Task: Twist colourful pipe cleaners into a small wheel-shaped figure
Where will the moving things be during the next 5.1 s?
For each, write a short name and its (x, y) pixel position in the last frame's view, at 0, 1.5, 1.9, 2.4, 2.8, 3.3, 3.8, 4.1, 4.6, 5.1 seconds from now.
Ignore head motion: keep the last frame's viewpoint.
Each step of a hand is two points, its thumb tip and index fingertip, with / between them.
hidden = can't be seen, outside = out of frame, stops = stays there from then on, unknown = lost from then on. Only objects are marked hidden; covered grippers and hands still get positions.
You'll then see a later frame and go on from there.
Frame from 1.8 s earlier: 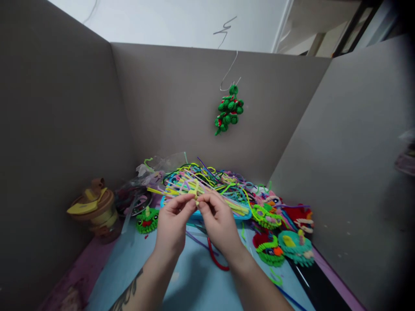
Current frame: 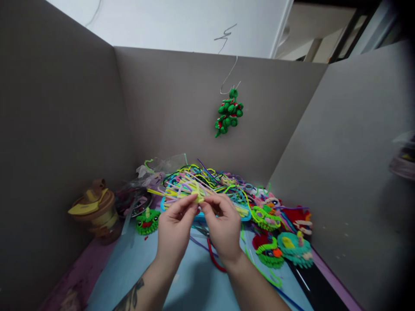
left hand: (197, 204)/(196, 196) (202, 209)/(203, 199) (196, 204)/(194, 193) (199, 204)/(194, 196) (195, 206)/(200, 198) (200, 208)/(201, 199) (193, 204)/(191, 196) (194, 202)/(193, 210) (190, 199)/(187, 212) (192, 201)/(189, 216)
right hand: (204, 203)/(203, 203) (211, 213)/(202, 210) (207, 207)/(203, 204) (204, 206)/(201, 207) (200, 204)/(202, 213) (207, 208)/(207, 220) (207, 206)/(202, 211) (202, 209)/(197, 211) (201, 208)/(199, 214) (203, 209)/(199, 214)

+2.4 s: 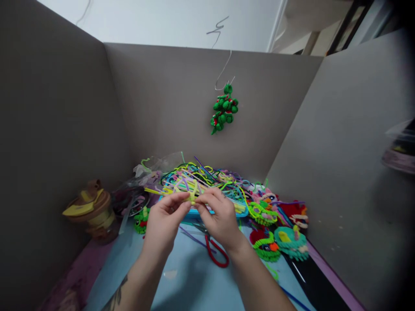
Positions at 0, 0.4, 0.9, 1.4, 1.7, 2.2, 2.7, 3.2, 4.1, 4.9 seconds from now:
yellow and purple pipe cleaner figure: (193, 197) (194, 195) (197, 196) (194, 196) (189, 197) (188, 200) (189, 201) (188, 205) (195, 196) (166, 183)
left hand: (193, 201)/(188, 194) (188, 203)/(193, 195) (193, 205)/(194, 196) (187, 201)/(185, 194) (188, 199)/(187, 207) (183, 197)/(181, 210) (186, 199)/(183, 213) (186, 203)/(182, 213) (194, 202)/(191, 193) (166, 187)/(159, 179)
right hand: (198, 203)/(194, 204) (193, 202)/(196, 210) (201, 206)/(200, 217) (200, 203)/(196, 209) (196, 206)/(191, 208) (195, 205)/(192, 212) (197, 207)/(192, 212) (194, 209)/(189, 210) (198, 202)/(198, 211) (213, 194)/(208, 195)

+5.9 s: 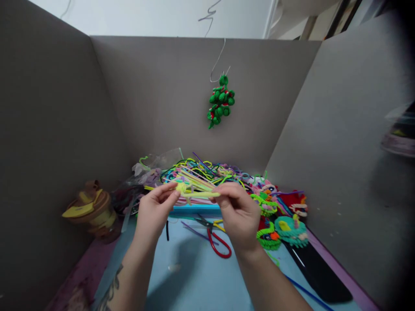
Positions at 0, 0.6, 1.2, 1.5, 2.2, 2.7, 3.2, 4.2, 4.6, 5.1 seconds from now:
yellow and purple pipe cleaner figure: (182, 187) (190, 193) (185, 185) (181, 183) (182, 186) (186, 192) (186, 194) (179, 183) (180, 185) (187, 188)
left hand: (182, 192)/(177, 184) (189, 198)/(186, 189) (184, 191)/(178, 184) (180, 190)/(174, 183) (181, 193)/(175, 184) (183, 199)/(179, 190) (183, 201)/(177, 193) (178, 190)/(175, 183) (181, 190)/(178, 186) (188, 196)/(189, 194)
right hand: (219, 193)/(216, 196) (196, 198)/(196, 198) (195, 194)/(193, 196) (191, 199)/(191, 198) (193, 206)/(194, 206) (194, 218)/(192, 218) (194, 198)/(196, 199) (195, 200)/(202, 198) (200, 200)/(197, 196) (202, 212)/(203, 207)

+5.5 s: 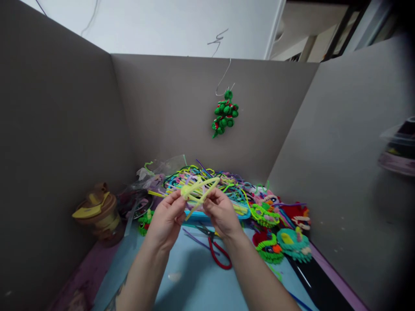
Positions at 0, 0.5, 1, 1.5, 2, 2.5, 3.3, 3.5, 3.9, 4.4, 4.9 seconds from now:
left hand: (188, 198)/(185, 192) (191, 199)/(184, 193) (190, 199)/(185, 194) (186, 198)/(182, 199) (188, 201)/(184, 201) (195, 204)/(191, 198) (191, 204)/(188, 201) (190, 204)/(186, 201) (187, 199)/(182, 194) (182, 194)/(174, 192) (191, 200)/(181, 196)
right hand: (203, 200)/(206, 198) (203, 197)/(206, 193) (202, 198)/(203, 195) (204, 197)/(206, 196) (210, 197)/(210, 198) (209, 198)/(211, 196) (210, 196)/(210, 198) (211, 196)/(211, 202) (206, 197)/(204, 194) (209, 196)/(211, 194) (187, 205)/(189, 214)

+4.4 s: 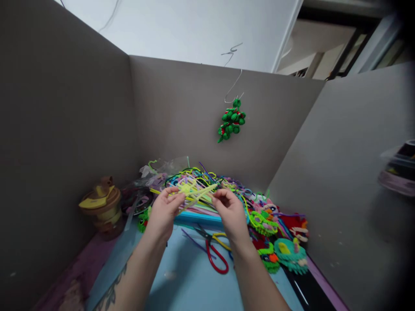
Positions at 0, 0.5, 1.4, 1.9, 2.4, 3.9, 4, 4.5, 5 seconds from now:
yellow and purple pipe cleaner figure: (185, 190) (196, 195) (191, 193) (200, 197) (199, 198) (189, 193) (188, 193) (187, 191) (191, 194)
left hand: (187, 194)/(178, 192) (195, 200)/(185, 196) (190, 197)/(179, 195) (198, 203)/(188, 200) (199, 203)/(189, 201) (191, 197)/(183, 196) (192, 198)/(182, 195) (189, 197)/(182, 196) (193, 198)/(184, 196)
right hand: (212, 199)/(214, 197) (190, 205)/(191, 215) (205, 206)/(200, 208) (209, 206)/(205, 203) (207, 204)/(203, 199) (191, 227)/(186, 229) (186, 230)/(181, 232) (189, 225)/(182, 226) (199, 233)/(183, 237)

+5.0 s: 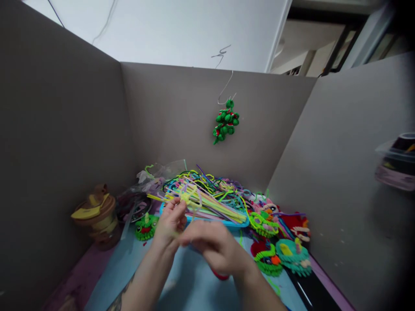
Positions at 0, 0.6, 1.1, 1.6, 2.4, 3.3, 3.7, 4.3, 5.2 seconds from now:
yellow and purple pipe cleaner figure: (185, 198) (194, 201) (197, 203) (182, 196) (184, 195) (198, 207) (203, 202) (198, 204) (206, 199)
left hand: (188, 202)/(180, 200) (195, 208)/(186, 204) (197, 209)/(189, 206) (183, 198)/(175, 199) (183, 199)/(170, 198) (199, 211)/(183, 207) (196, 206)/(187, 204) (198, 212)/(186, 204) (202, 212)/(201, 211)
right hand: (194, 239)/(176, 245) (200, 208)/(199, 209) (198, 208)/(200, 213) (194, 230)/(180, 234) (191, 214)/(191, 202) (204, 204)/(205, 209) (209, 197)/(206, 202) (203, 202)/(199, 203) (212, 195)/(211, 197)

